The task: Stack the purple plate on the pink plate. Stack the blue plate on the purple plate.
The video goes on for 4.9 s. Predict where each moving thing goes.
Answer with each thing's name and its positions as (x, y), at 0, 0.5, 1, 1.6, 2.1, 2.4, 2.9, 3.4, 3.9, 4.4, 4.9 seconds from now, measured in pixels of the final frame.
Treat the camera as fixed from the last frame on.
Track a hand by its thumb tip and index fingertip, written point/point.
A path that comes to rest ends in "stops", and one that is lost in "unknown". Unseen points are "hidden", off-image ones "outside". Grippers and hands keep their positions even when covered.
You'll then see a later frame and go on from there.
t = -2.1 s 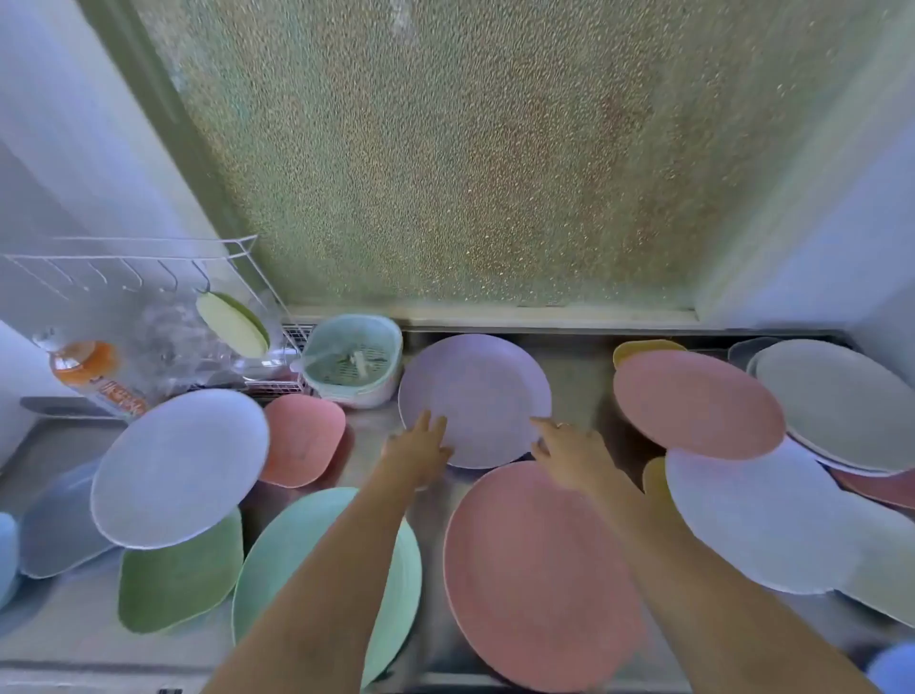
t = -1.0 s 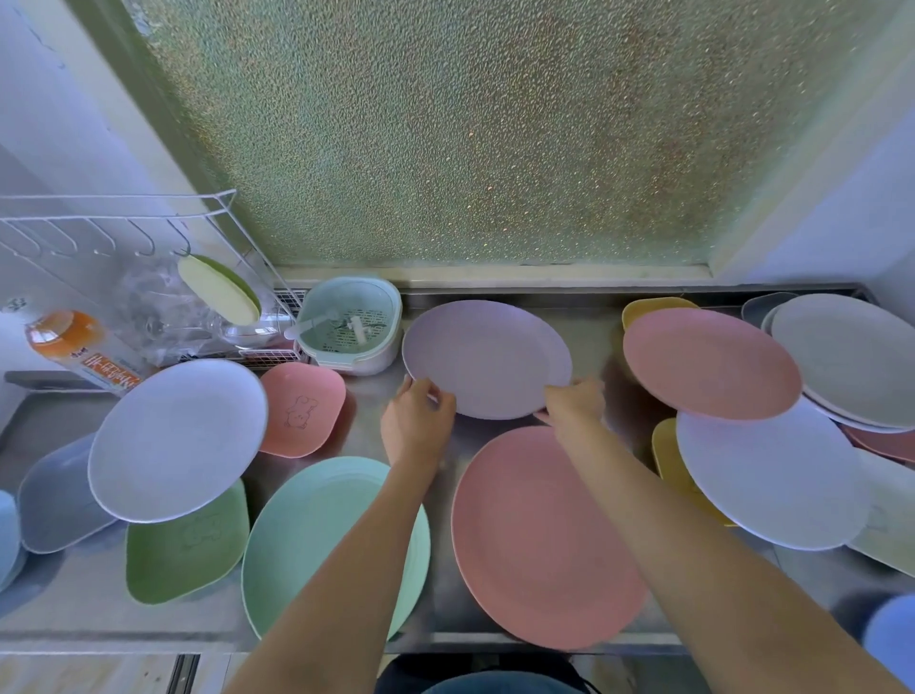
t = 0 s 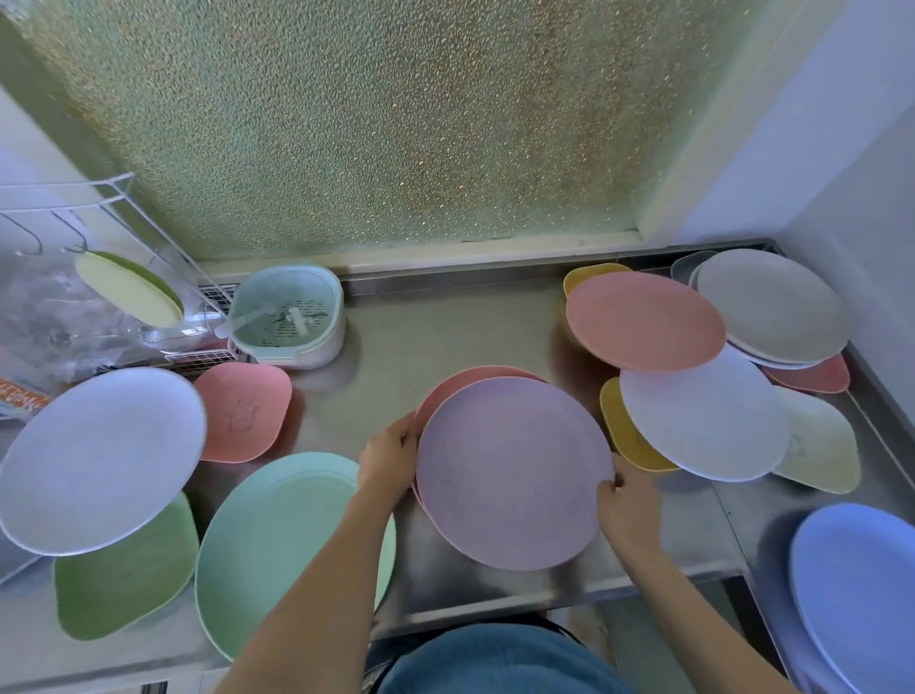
large purple round plate: (513, 472) (500, 457) (497, 456) (510, 463) (487, 441) (497, 437) (513, 446) (526, 461) (527, 461) (520, 464) (536, 457)
blue round plate: (865, 598) (865, 598) (865, 598) (865, 598) (865, 598) (865, 598) (865, 598) (865, 598) outside (820, 505) (596, 499)
left hand: (414, 427)/(426, 409) (414, 438)/(408, 429) (413, 447)/(414, 427) (425, 447)/(421, 453) (428, 491)/(444, 512) (440, 479)/(430, 470) (459, 483)/(442, 452) (479, 487)/(458, 454) (476, 489)/(454, 458) (472, 459)/(473, 434) (475, 459)/(474, 436)
right hand: (599, 470)/(586, 469) (596, 434)/(569, 456) (595, 430)/(572, 452) (613, 453)/(614, 482) (619, 423)/(622, 432) (655, 436)/(656, 428) (715, 464)/(708, 457) (798, 556)/(816, 539) (824, 595)/(827, 576) (630, 514)/(620, 485) (553, 555)/(526, 529)

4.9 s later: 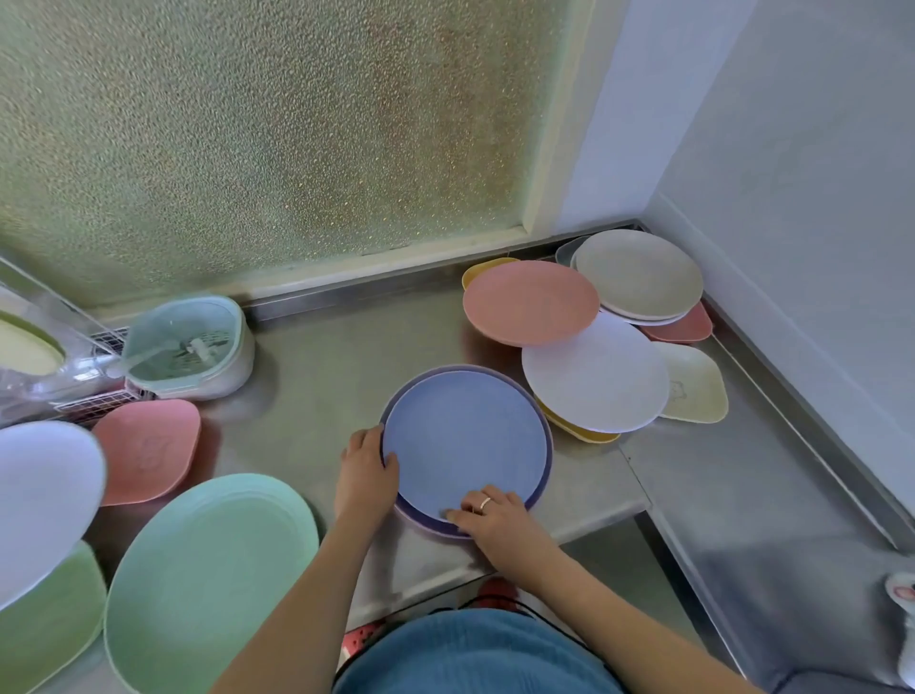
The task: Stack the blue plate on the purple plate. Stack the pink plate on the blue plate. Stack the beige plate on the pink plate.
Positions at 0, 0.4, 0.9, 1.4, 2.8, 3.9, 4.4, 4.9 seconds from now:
blue round plate: (466, 448) (463, 446) (469, 448) (469, 451) (443, 403) hidden hidden hidden
pink round plate: (530, 302) (530, 302) (534, 301) (533, 301) (438, 402) (447, 410) stops
beige round plate: (639, 273) (639, 273) (639, 273) (639, 273) (639, 273) (639, 273) (637, 273) (486, 313)
left hand: (389, 451)/(388, 430) (389, 454)/(374, 405) (391, 455)/(372, 410) (389, 469)/(370, 420) (369, 409)/(373, 398) (380, 411)/(377, 402) (382, 405)/(375, 405) (378, 416)/(374, 418)
right hand: (473, 525)/(446, 507) (509, 401)/(503, 370) (534, 351)/(525, 343) (549, 332)/(539, 336) (467, 456)/(460, 454) (600, 312)/(604, 299) (621, 301)/(617, 303) (515, 372)/(500, 371)

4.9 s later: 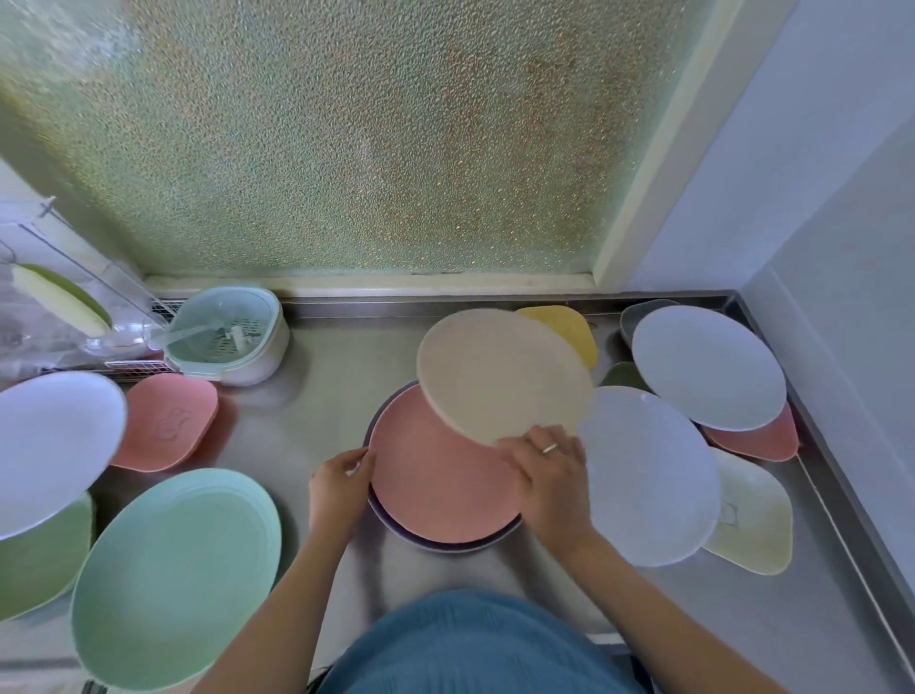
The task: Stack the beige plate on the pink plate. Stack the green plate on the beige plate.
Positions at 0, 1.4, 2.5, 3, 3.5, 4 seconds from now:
beige round plate: (505, 378) (397, 466) (359, 478) (359, 478) (359, 478) hidden
green round plate: (176, 580) (176, 580) (181, 566) (208, 516) (351, 450) (373, 471)
left hand: (370, 452)/(369, 450) (316, 491)/(321, 477) (66, 586)/(79, 604) (121, 555)/(122, 577) (259, 460)/(254, 479) (280, 477)/(274, 485)
right hand: (518, 454)/(502, 447) (429, 539)/(422, 518) (291, 583)/(271, 584) (309, 500)/(275, 492) (450, 464)/(438, 464) (454, 462)/(442, 432)

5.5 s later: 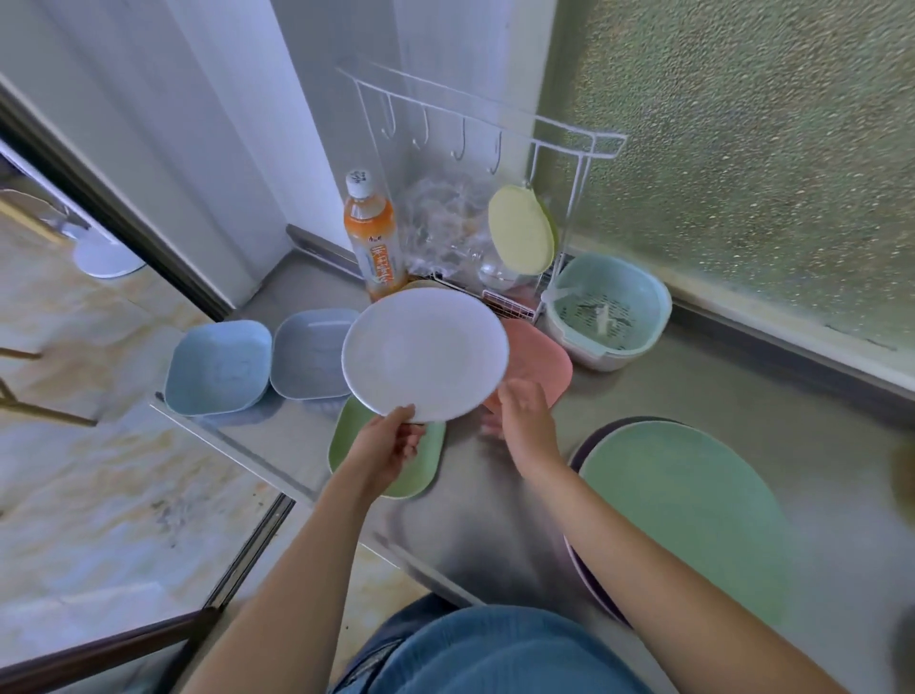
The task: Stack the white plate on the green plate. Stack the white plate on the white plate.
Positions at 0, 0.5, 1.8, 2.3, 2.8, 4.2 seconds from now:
white round plate: (425, 353) (550, 400) (674, 530) (778, 553) (844, 574) hidden
white round plate: outside outside outside outside outside (805, 554)
left hand: (413, 411)/(415, 421) (455, 405)/(456, 424) (608, 496)/(579, 452) (710, 515)/(666, 465) (762, 532)/(743, 499) (794, 519)/(770, 479)
right hand: (500, 382)/(497, 380) (647, 418)/(648, 404) (779, 562)/(786, 541) outside outside (843, 661)/(784, 628)

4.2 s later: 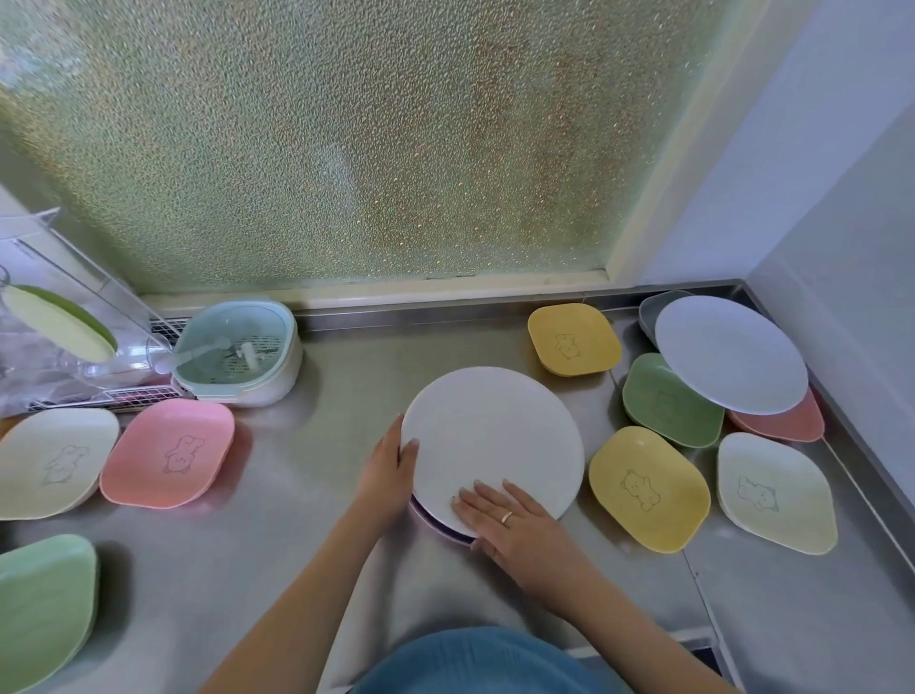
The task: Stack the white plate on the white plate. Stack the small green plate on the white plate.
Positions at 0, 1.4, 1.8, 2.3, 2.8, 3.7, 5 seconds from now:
white round plate: (731, 353) (737, 347) (733, 342) (614, 340) (507, 441) (494, 444) (228, 556)
left hand: (417, 438)/(413, 415) (416, 417)/(417, 398) (417, 416)/(418, 400) (415, 421)/(420, 398) (416, 414)/(423, 399) (408, 436)/(400, 407) (121, 562)/(139, 538)
right hand: (476, 524)/(461, 525) (715, 409)/(703, 374) (720, 395)/(713, 369) (647, 412)/(612, 384) (550, 503)/(511, 497) (565, 425)/(565, 399) (352, 507)/(371, 465)

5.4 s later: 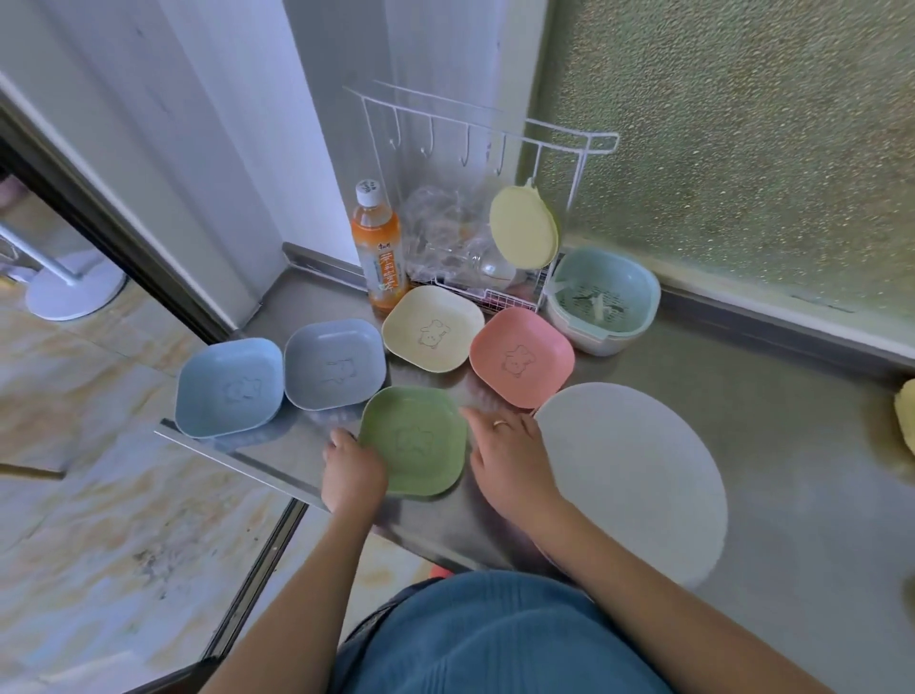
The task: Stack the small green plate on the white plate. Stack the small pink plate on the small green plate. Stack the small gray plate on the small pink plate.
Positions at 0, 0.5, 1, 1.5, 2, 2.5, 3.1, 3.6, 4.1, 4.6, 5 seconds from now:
small green square plate: (413, 441) (540, 395) (618, 474) (622, 474) (622, 474) hidden hidden hidden hidden hidden hidden
small pink square plate: (522, 356) (522, 356) (522, 356) (520, 352) (503, 321) (621, 461) (645, 508) hidden hidden hidden hidden
small gray square plate: (335, 365) (335, 365) (335, 365) (335, 365) (343, 373) (477, 342) (629, 406) (630, 465) stops
small cream square plate: (432, 328) (432, 328) (432, 328) (432, 328) (432, 328) (432, 328) (432, 328) (432, 328) (432, 328) (433, 341) (506, 332)
left hand: (356, 456)/(351, 447) (485, 396)/(485, 351) (574, 444)/(561, 396) (366, 411)/(365, 384) (358, 417)/(371, 407) (495, 386)/(503, 383) (631, 488)/(651, 472) (567, 457)/(579, 395) (558, 420)/(555, 378) (435, 378)/(447, 378) (508, 382)/(511, 374)
right hand: (482, 437)/(465, 401) (605, 405)/(608, 349) (679, 498)/(694, 440) (504, 379)/(517, 382) (545, 361)/(537, 359) (667, 547)/(637, 530) (687, 433)/(685, 415) (687, 485)/(706, 434) (676, 459)/(706, 418) (563, 399)/(560, 359) (632, 335)/(629, 319)

